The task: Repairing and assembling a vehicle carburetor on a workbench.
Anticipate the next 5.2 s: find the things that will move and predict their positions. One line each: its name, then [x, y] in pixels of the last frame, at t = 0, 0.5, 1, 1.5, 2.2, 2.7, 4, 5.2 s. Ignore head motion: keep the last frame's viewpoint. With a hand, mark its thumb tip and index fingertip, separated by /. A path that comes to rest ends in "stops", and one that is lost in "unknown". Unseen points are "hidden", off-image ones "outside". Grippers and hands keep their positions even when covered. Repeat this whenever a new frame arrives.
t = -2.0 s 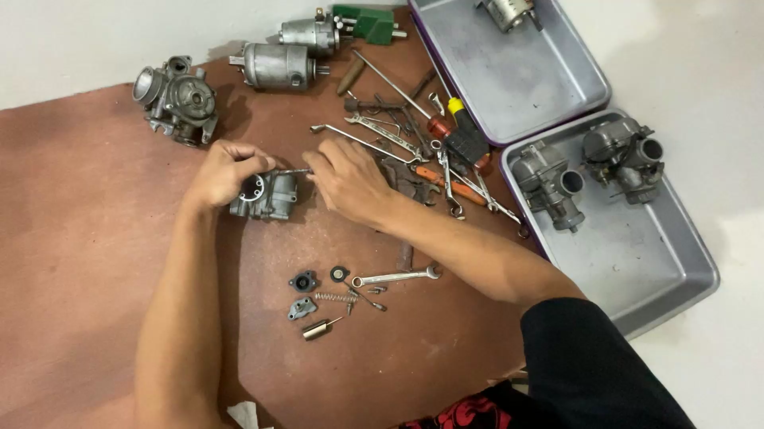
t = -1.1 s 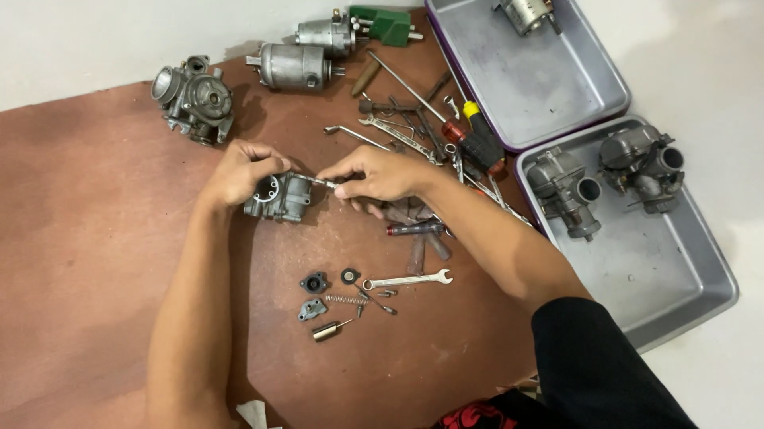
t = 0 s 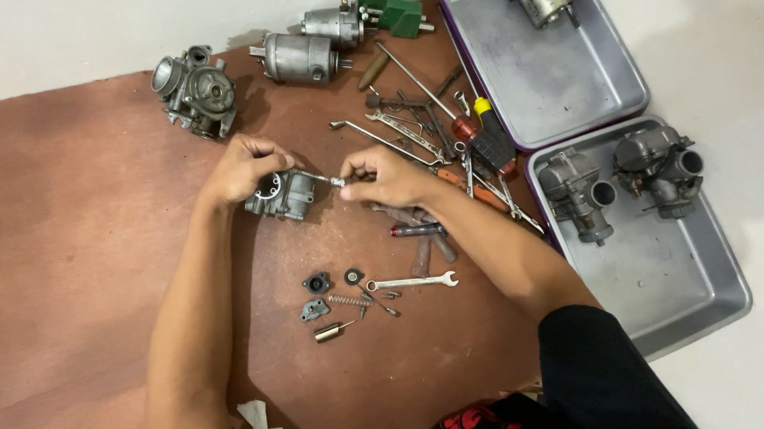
small grey carburetor body: [282, 193] [283, 197] [285, 197] [287, 199] [288, 198] [305, 182] stops
short dark-handled screwdriver: [334, 181] [336, 180] [335, 177] [315, 173] [311, 176] [323, 147] [328, 148] [329, 150]
left hand: [292, 169]/[294, 172] [296, 171]/[298, 175] [296, 171]/[297, 175] [300, 170]/[304, 172] [295, 167]/[292, 167] [299, 143]/[303, 139] [293, 138]/[300, 146] [296, 139]/[300, 152]
right hand: [344, 196]/[341, 188] [345, 191]/[344, 178] [340, 180]/[342, 168] [308, 182]/[309, 174] [311, 186]/[314, 183] [320, 164]/[325, 163] [326, 168]/[326, 156] [327, 165]/[327, 158]

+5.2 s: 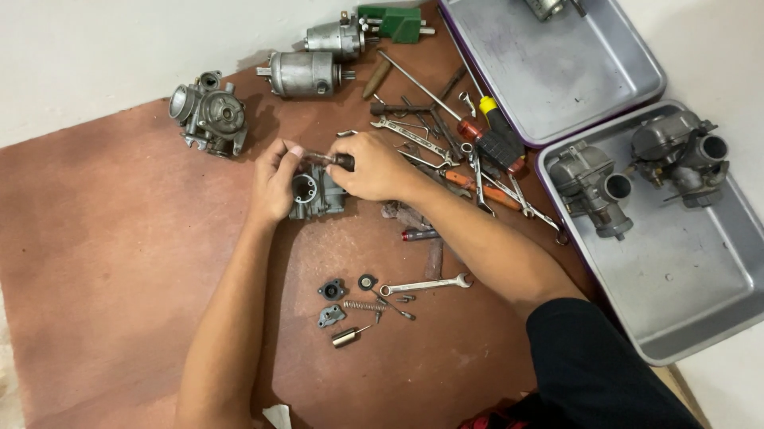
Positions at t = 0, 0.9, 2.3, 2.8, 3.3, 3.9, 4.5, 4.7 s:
short dark-handled screwdriver: [331, 158] [329, 157] [332, 158] [349, 208] [401, 273] [377, 207] [358, 211] [356, 211]
left hand: [299, 150]/[305, 161] [295, 148]/[305, 159] [299, 149]/[307, 162] [290, 145]/[301, 156] [289, 150]/[300, 159] [286, 148]/[307, 162] stops
right hand: [330, 173]/[330, 166] [328, 175]/[328, 164] [331, 173]/[333, 165] [356, 221]/[354, 211] [414, 287]/[408, 282] [385, 218]/[366, 195] [362, 220]/[356, 213] [363, 218]/[357, 217]

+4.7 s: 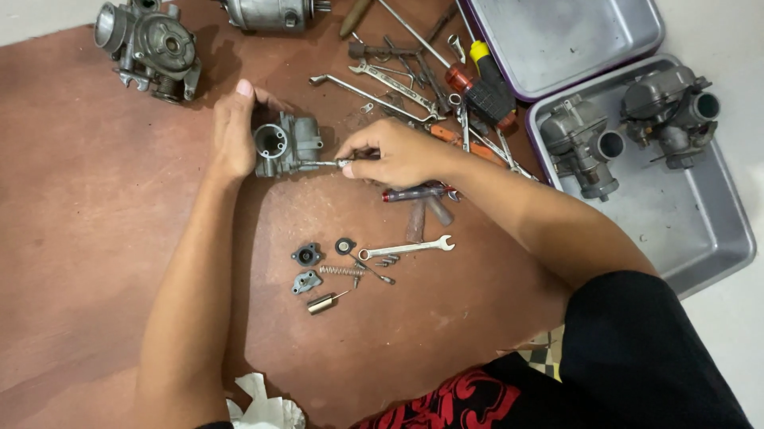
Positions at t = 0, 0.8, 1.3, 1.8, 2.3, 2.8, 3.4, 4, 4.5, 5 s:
short dark-handled screwdriver: [341, 163] [333, 166] [332, 166] [327, 173] [327, 177] [325, 172] [320, 164] [334, 156] [330, 154] [327, 153]
left hand: [248, 83]/[288, 108] [258, 91]/[274, 109] [258, 89]/[276, 112] [259, 95]/[273, 124] [261, 100]/[271, 127] [254, 96]/[266, 121] [245, 96]/[263, 119] [237, 95]/[254, 118] stops
right hand: [350, 171]/[341, 169] [343, 175]/[335, 177] [341, 173]/[328, 170] [338, 181]/[323, 171] [338, 184]/[321, 174] [335, 182]/[321, 158] [344, 174]/[318, 153] [333, 162]/[338, 144] [335, 160]/[341, 151] [325, 159]/[336, 147]

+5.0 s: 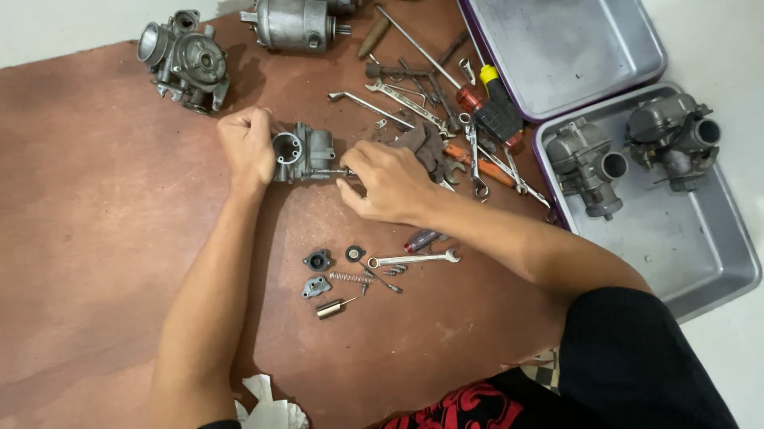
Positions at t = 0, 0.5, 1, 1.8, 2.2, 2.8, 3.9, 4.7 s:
short dark-handled screwdriver: [343, 172] [342, 156] [339, 155] [323, 171] [325, 169] [344, 138] [356, 165] [351, 167]
left hand: [265, 115]/[281, 136] [273, 114]/[286, 132] [295, 127]/[311, 128] [289, 118]/[315, 125] stops
right hand: [340, 178]/[351, 167] [332, 170]/[327, 140] [332, 174]/[323, 141] [320, 170]/[320, 163] [322, 171]/[323, 160] [353, 144]/[342, 134] [364, 172]/[362, 166] [356, 172]/[364, 161]

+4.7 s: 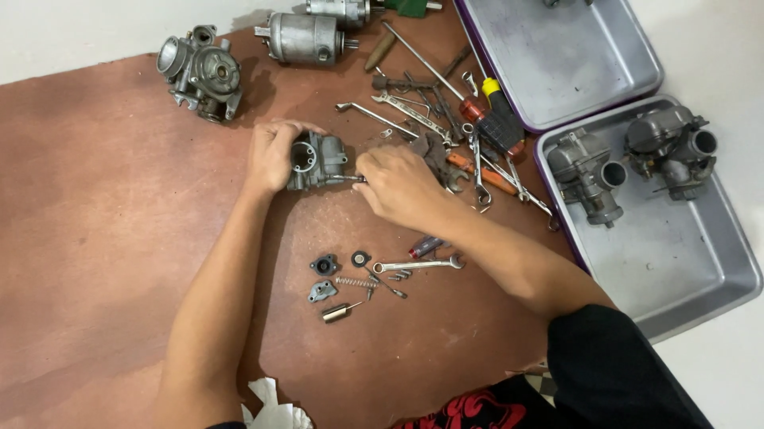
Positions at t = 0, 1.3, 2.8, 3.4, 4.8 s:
short dark-handled screwdriver: [357, 179] [338, 180] [339, 192] [338, 179] [361, 175]
left hand: [301, 127]/[326, 134] [293, 118]/[327, 134] [294, 109]/[324, 127] [304, 110]/[318, 126] [300, 118]/[328, 132]
right hand: [362, 184]/[370, 173] [334, 181]/[337, 172] [335, 175]/[341, 176] [335, 178]/[338, 170] [364, 182]/[361, 180]

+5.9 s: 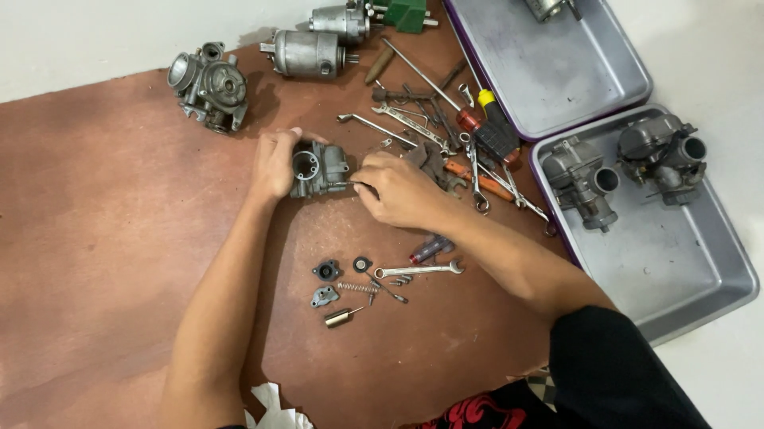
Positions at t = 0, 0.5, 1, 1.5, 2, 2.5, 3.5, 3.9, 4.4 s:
small grey carburetor body: [318, 168] [308, 168] [300, 169] [299, 171] [301, 172] stops
left hand: [298, 132]/[326, 145] [297, 127]/[313, 141] [297, 124]/[305, 150] [297, 124]/[302, 154] [294, 126]/[303, 150] [294, 129]/[299, 154] [294, 134]/[304, 151] [299, 130]/[309, 148] [298, 134]/[315, 143]
right hand: [360, 188]/[358, 184] [351, 189]/[350, 186] [352, 193]/[353, 194] [353, 195]/[349, 192] [363, 192]/[355, 191] [368, 201]/[366, 202] [364, 200]/[360, 186] [360, 196]/[367, 188] [358, 193]/[361, 181]

